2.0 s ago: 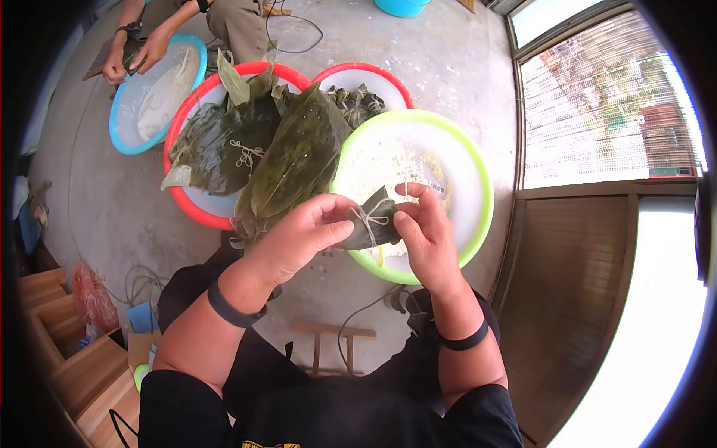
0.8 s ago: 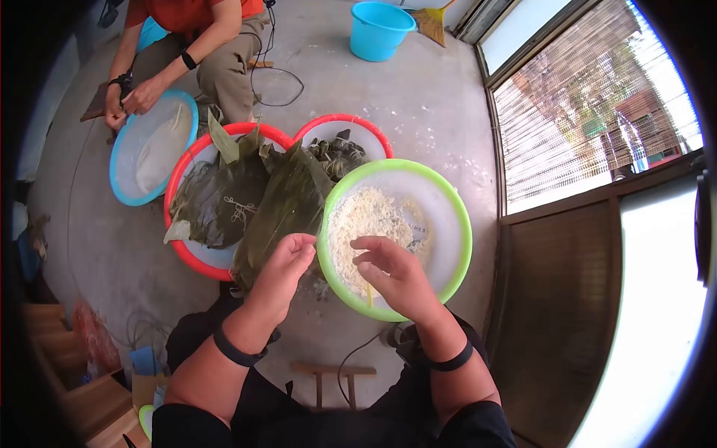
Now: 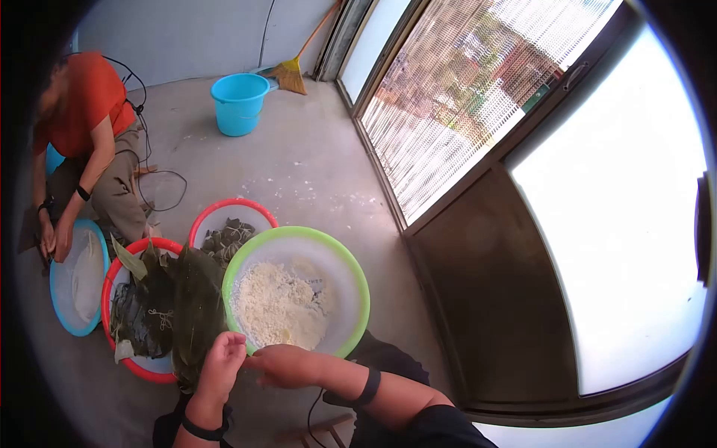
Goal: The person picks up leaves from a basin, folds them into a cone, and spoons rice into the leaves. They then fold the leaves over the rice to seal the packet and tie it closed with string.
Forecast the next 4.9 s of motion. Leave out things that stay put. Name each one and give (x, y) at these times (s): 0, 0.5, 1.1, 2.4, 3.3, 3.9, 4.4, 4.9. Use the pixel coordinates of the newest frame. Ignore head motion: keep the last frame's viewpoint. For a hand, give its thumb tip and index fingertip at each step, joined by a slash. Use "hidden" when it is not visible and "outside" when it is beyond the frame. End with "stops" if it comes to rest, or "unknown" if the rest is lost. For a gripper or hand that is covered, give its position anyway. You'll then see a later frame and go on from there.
green bamboo wrapping leaf: (198, 308) (198, 308) (198, 308) (198, 314) (200, 318) (197, 315) (185, 297) (187, 302)
left hand: (243, 347)/(243, 340) (243, 351)/(242, 341) (223, 358)/(217, 349) (168, 346)/(169, 342) (172, 363)/(178, 351) (175, 361)/(176, 359) (163, 345)/(160, 342) (168, 348)/(166, 340)

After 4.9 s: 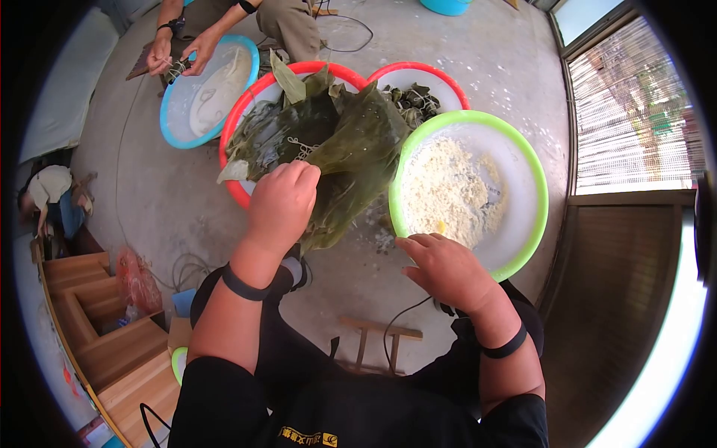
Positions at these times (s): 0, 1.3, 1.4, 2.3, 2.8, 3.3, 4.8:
green bamboo wrapping leaf: (353, 143) (367, 164) (365, 163) (284, 129) (353, 173) (402, 194) (383, 155)
pale green bamboo leaf: hidden (392, 165) (391, 135) (368, 161) (368, 161) (368, 161) (359, 208)
left hand: (308, 186)/(312, 176) (352, 201)/(371, 197) (347, 204)/(367, 195) (236, 150)/(252, 134) (303, 183)/(323, 152) (387, 245)/(398, 225) (336, 175)/(352, 178)
right hand: (410, 269)/(404, 243) (405, 215)/(407, 197) (435, 192)/(429, 182) (386, 269)/(376, 249) (417, 206)/(388, 188) (440, 185)/(426, 156) (405, 205)/(397, 185)

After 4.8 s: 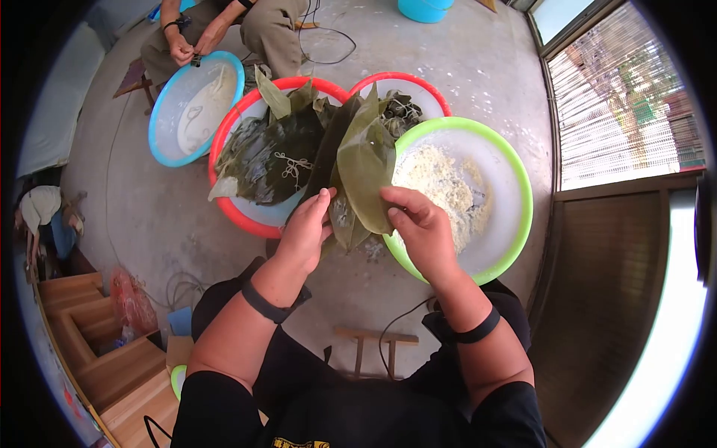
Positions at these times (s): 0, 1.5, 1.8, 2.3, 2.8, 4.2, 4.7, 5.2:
green bamboo wrapping leaf: (367, 166) (370, 160) (353, 207) (364, 210) (434, 225) (413, 250) (405, 248) (381, 245)
pale green bamboo leaf: (347, 218) (344, 169) hidden hidden hidden hidden hidden hidden
left hand: (324, 188)/(339, 190) (333, 192)/(347, 183) (323, 181)/(349, 185) (351, 220)/(351, 179) (370, 248)/(402, 232) (381, 258)/(396, 245) (380, 242)/(381, 244) (359, 220)/(377, 216)
right hand: (392, 213)/(383, 194) (387, 230)/(374, 198) (372, 285)/(349, 264) (411, 225)/(394, 219) (493, 193)/(420, 207) (453, 238)/(433, 239) (439, 247)/(426, 250) (396, 279)/(400, 278)

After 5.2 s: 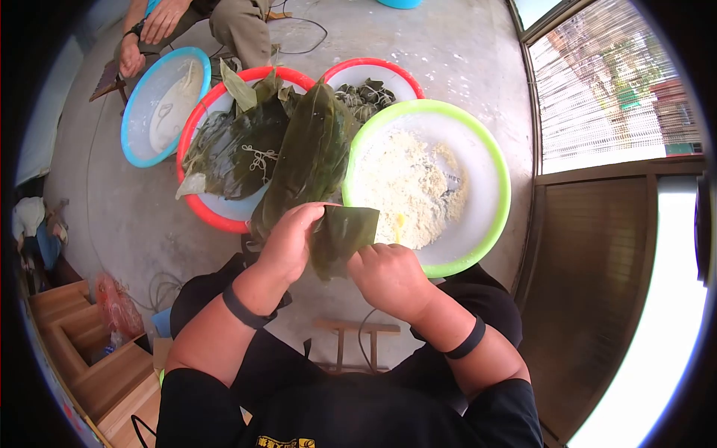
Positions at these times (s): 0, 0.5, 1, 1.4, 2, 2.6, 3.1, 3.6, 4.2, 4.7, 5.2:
green bamboo wrapping leaf: (344, 235) (335, 236) (355, 241) (363, 235) (365, 230) (363, 215) (354, 190) (357, 185) (347, 190) (369, 206) (366, 215)
left hand: (319, 210)/(339, 206) (316, 208)/(334, 203) (340, 221)/(345, 190) (364, 259)/(361, 203) (336, 242)/(357, 195) (347, 230)/(356, 199) (342, 217)/(347, 182) (347, 215)/(353, 179) (336, 209)/(335, 172) (357, 227)/(360, 192) (343, 229)/(351, 181)
right hand: (362, 271)/(365, 270) (372, 242)/(367, 213) (364, 235)/(361, 208) (379, 213)/(377, 196) (389, 221)/(363, 190) (392, 206)/(407, 158) (350, 223)/(365, 204) (354, 215)/(362, 203) (372, 205)/(387, 185) (380, 207)/(399, 155) (393, 214)/(377, 167)

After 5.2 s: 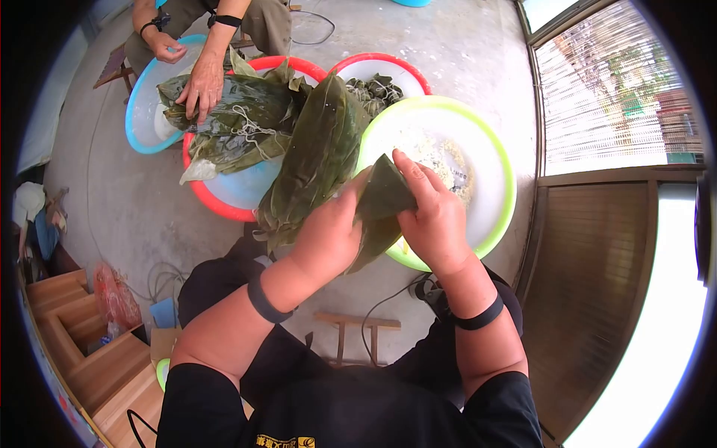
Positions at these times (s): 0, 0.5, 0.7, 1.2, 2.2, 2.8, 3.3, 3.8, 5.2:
green bamboo wrapping leaf: (381, 204) (393, 212) (392, 216) (406, 213) (376, 240) (352, 225) (343, 228) (345, 225) (354, 229)
small yellow spoon: hidden hidden hidden hidden hidden (406, 210) (419, 181) (404, 203) (411, 180)
left hand: (355, 218)/(366, 170) (363, 223)/(381, 179) (362, 228)/(380, 193) (364, 234)/(367, 212) (368, 227)/(375, 202) (344, 205)/(350, 186) (330, 202)/(337, 183) (327, 195)/(334, 182) (338, 200)/(349, 187)
right hand: (407, 204)/(394, 156) (419, 207)/(402, 172) (419, 203)/(406, 171) (442, 196)/(435, 160) (408, 202)/(407, 178) (429, 220)/(425, 218) (436, 199)/(428, 189) (417, 211)/(404, 203) (429, 198)/(421, 186)

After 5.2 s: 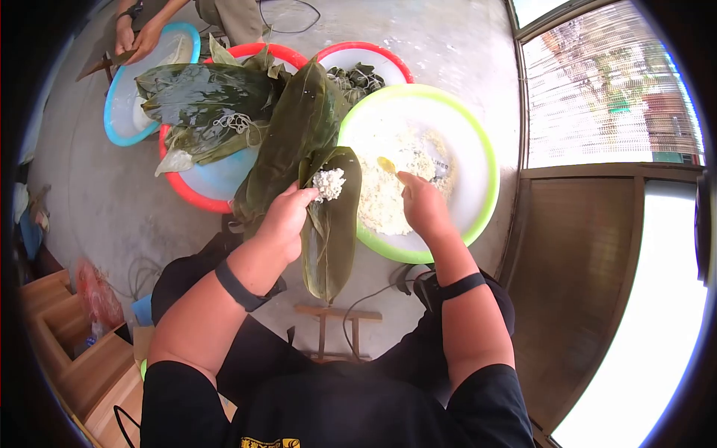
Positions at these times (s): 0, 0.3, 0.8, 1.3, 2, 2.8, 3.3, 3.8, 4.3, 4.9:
green bamboo wrapping leaf: (332, 220) (320, 217) (322, 212) (333, 211) (339, 228) (314, 218) (319, 213) (333, 217) (328, 215) (326, 214)
small yellow spoon: (391, 169) (377, 173) (366, 193) (384, 177) (352, 184) (366, 174) (363, 191) (368, 175) (391, 200) (374, 198)
left hand: (315, 190)/(327, 177) (302, 187)/(314, 172) (303, 181)/(314, 166) (315, 178)/(325, 165) (324, 191)/(340, 192) (287, 179)/(307, 176) (296, 175)/(315, 172) (311, 176)/(331, 176) (303, 174)/(323, 175) (301, 174)/(321, 173)
right hand: (409, 188)/(401, 176) (387, 188)/(380, 177) (374, 203)/(364, 194) (399, 199)/(388, 179) (387, 200)/(370, 186) (373, 184)/(371, 172) (370, 200)/(362, 190) (388, 197)/(377, 175) (410, 208)/(403, 203) (381, 206)/(374, 199)

